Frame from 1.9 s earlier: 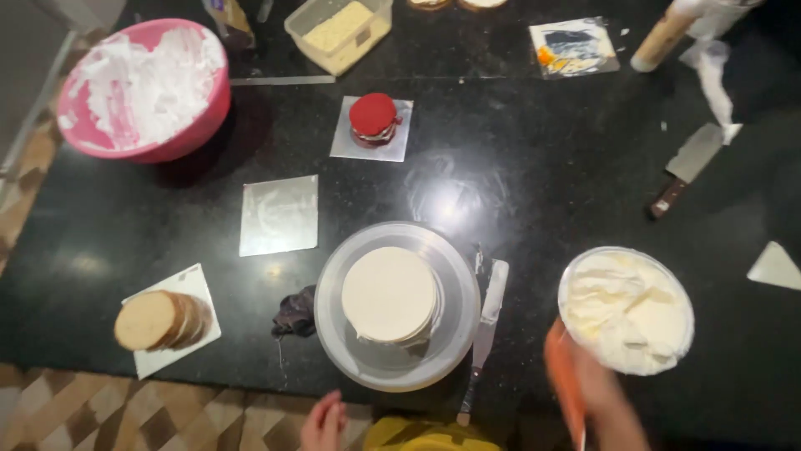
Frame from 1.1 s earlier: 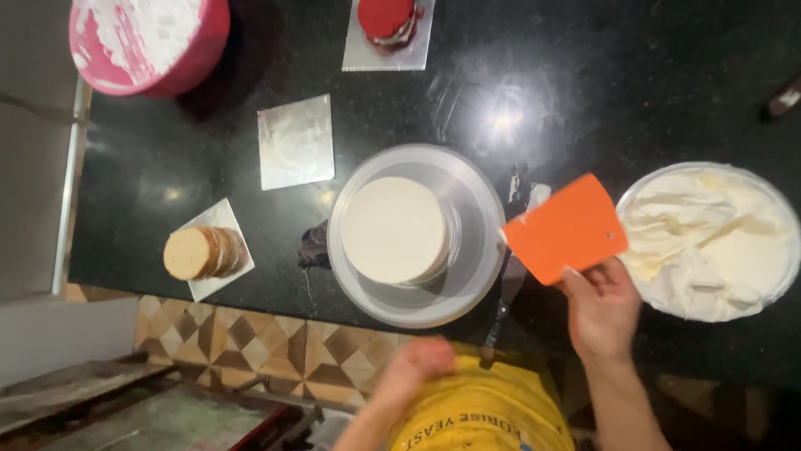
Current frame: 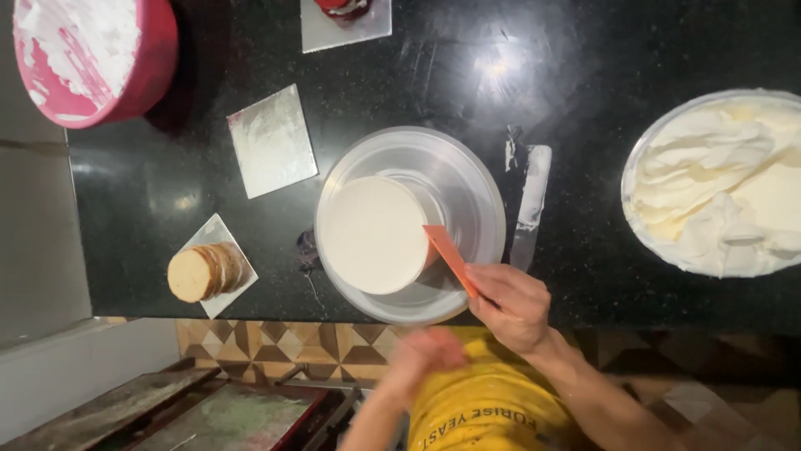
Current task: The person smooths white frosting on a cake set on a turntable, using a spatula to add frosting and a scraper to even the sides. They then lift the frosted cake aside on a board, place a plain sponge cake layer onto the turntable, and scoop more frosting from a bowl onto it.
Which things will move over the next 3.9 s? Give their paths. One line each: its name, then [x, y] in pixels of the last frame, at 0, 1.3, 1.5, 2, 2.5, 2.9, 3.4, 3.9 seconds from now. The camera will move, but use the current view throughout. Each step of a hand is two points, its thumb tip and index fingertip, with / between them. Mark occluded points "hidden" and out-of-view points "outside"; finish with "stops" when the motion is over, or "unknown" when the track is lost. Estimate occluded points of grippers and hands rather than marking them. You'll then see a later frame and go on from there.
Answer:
left hand: [425, 331]/[437, 334] [435, 337]/[442, 342] [404, 314]/[419, 322] [425, 325]/[428, 330] [426, 322]/[444, 331] [417, 318]/[426, 323] [430, 323]/[434, 324] [430, 327]/[442, 327]
right hand: [473, 287]/[474, 272] [474, 302]/[474, 283] stops

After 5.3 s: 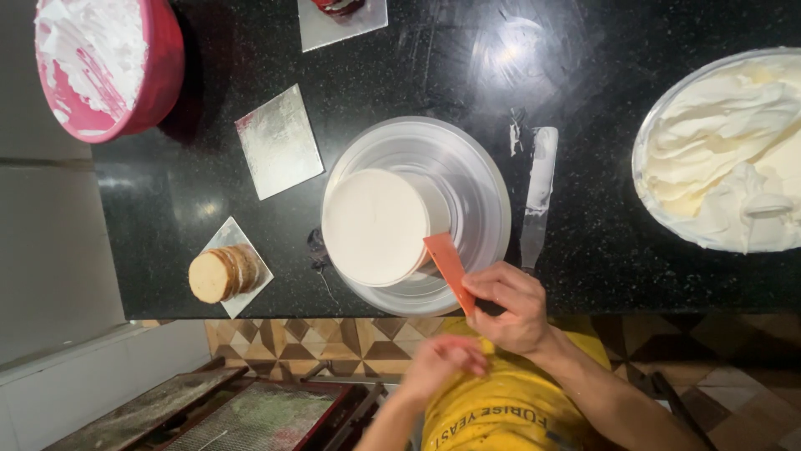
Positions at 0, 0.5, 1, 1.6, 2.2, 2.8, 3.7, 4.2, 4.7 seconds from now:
orange plastic scraper: [449, 269] [450, 276] [442, 280] [462, 330] [537, 270] stops
long metal icing spatula: [536, 217] [536, 217] [536, 217] [536, 217] [536, 217] [587, 231] [447, 330] [534, 252] [497, 245]
round metal cake turntable: [417, 215] [417, 217] [410, 219] [406, 221] [358, 222] [358, 222] [358, 222] [369, 227] [347, 270]
white frosted cake: [380, 227] [380, 229] [372, 234] [369, 236] [316, 227] [316, 227] [316, 227] [323, 231] [304, 296]
dark crumpled cloth: [318, 247] [318, 247] [318, 247] [318, 247] [318, 247] [219, 247] [245, 289] stops
left hand: [453, 336]/[461, 339] [385, 307]/[401, 310] [431, 333]/[437, 331] [386, 311]/[402, 314] [297, 287]/[277, 271] [229, 258]/[208, 243] [236, 216]/[216, 192] [345, 294]/[373, 292] [474, 398]/[496, 370]
right hand: [473, 302]/[471, 284] [468, 306]/[469, 290] [465, 307]/[464, 290] [497, 336]/[496, 327] [517, 336]/[532, 315] [480, 328]/[500, 328] [448, 404]/[442, 386] [532, 300]/[532, 260] [488, 297]/[491, 252]

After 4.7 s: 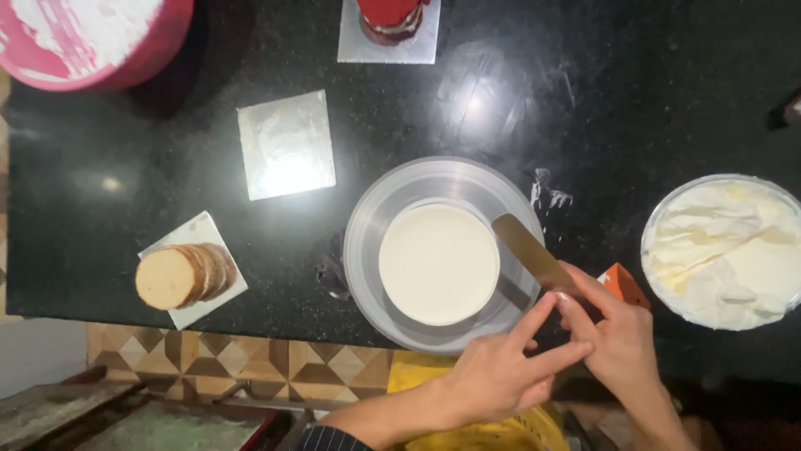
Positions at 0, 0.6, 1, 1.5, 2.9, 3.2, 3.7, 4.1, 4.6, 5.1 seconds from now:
long metal icing spatula: [541, 266] [535, 262] [534, 259] [538, 260] [503, 315] [500, 315] [491, 312] [476, 312] [522, 343] [644, 334]
round metal cake turntable: [443, 256] [433, 255] [435, 248] [440, 243] [462, 231] [453, 228] [436, 226] [409, 235] [479, 239] [248, 17]
white frosted cake: [439, 263] [429, 271] [431, 263] [439, 255] [464, 235] [451, 229] [420, 230] [374, 259] [493, 263] outside
left hand: [546, 378]/[585, 349] [540, 371]/[575, 342] [539, 370]/[575, 337] [537, 378]/[568, 346] [483, 426]/[513, 362] [481, 426]/[507, 359] [473, 423]/[500, 357] [462, 426]/[491, 357] [424, 380]/[446, 358] [375, 283]/[388, 276]
right hand: [560, 298]/[566, 262] [550, 296]/[556, 262] [550, 294]/[557, 260] [556, 295]/[561, 264] [521, 391]/[520, 336] [521, 393]/[516, 334] [511, 391]/[508, 334] [499, 391]/[496, 333] [546, 401]/[535, 361] [615, 376]/[641, 346]

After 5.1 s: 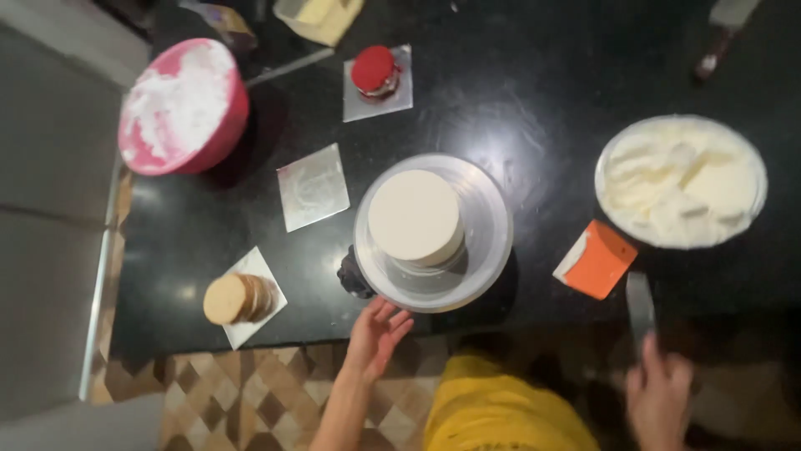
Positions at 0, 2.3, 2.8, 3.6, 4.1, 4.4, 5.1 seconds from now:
long metal icing spatula: [643, 328] hidden hidden outside stops
round metal cake turntable: [433, 233] [433, 233] [433, 233] [433, 233] [433, 233] [433, 233] [422, 182]
white frosted cake: [417, 218] [417, 218] [417, 218] [417, 218] [417, 218] [417, 218] [400, 172]
small dark scraper card: hidden hidden hidden [483, 105] [501, 135] [507, 147] [519, 166]
right hand: [629, 378]/[646, 342] outside unknown

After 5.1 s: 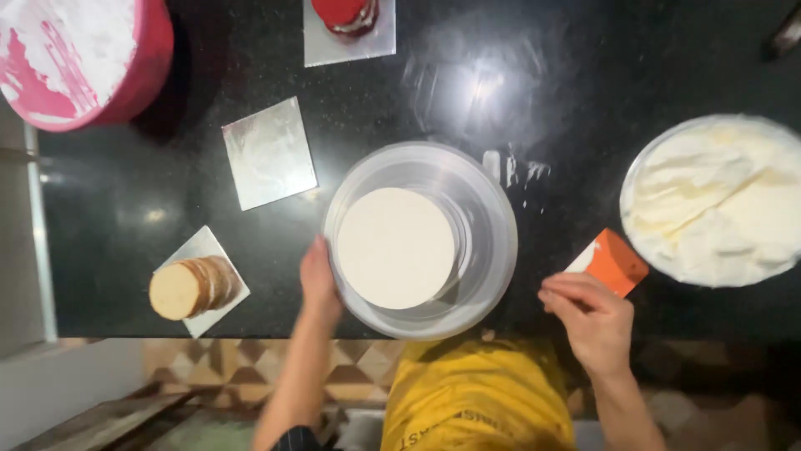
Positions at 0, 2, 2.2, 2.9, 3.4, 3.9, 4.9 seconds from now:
round metal cake turntable: [419, 241] [393, 238] [402, 242] [432, 254] [393, 254] [409, 262] [407, 262]
white frosted cake: [397, 247] [370, 230] [379, 235] [410, 248] [359, 273] [374, 284] [369, 292]
small dark scraper card: [542, 293] [494, 271] [497, 260] [486, 268] [475, 275] [471, 264] [450, 273]
right hand: [545, 294]/[548, 286] [506, 272]/[512, 266] [504, 273]/[511, 263] [544, 279]/[545, 285] [483, 275]/[488, 268] [482, 267]/[482, 261] [463, 288]/[461, 276]

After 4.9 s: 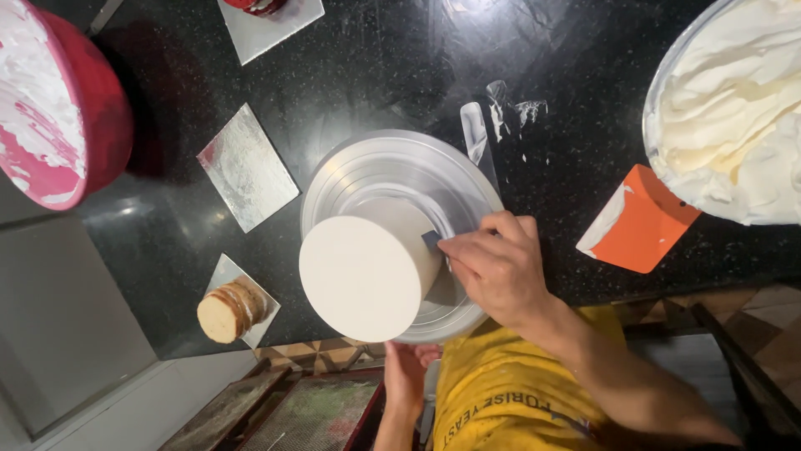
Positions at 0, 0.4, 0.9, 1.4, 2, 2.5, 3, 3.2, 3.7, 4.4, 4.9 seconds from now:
white frosted cake: [368, 272] [360, 276] stops
small dark scraper card: [432, 242] [429, 247] [432, 251] [438, 251] [440, 254] [433, 261] [429, 264] [429, 266] [425, 273] [431, 282] [435, 282]
left hand: [380, 334]/[414, 326] [420, 361]/[440, 350] [397, 331]/[413, 326] [386, 347]/[410, 340] [392, 345]/[417, 350] [407, 353]/[419, 359] [431, 364]/[449, 362] [386, 343]/[407, 343] [425, 361]/[443, 361] [436, 359]/[450, 362] [404, 346]/[421, 349]
right hand: [448, 256]/[443, 244] [448, 264]/[441, 251] [449, 267]/[442, 256] [454, 270]/[448, 257] [455, 273]/[450, 261] [450, 276]/[443, 267] [446, 280]/[440, 270] [447, 281]/[440, 270] [444, 286]/[437, 275] [443, 292]/[440, 282] [449, 293]/[443, 283]

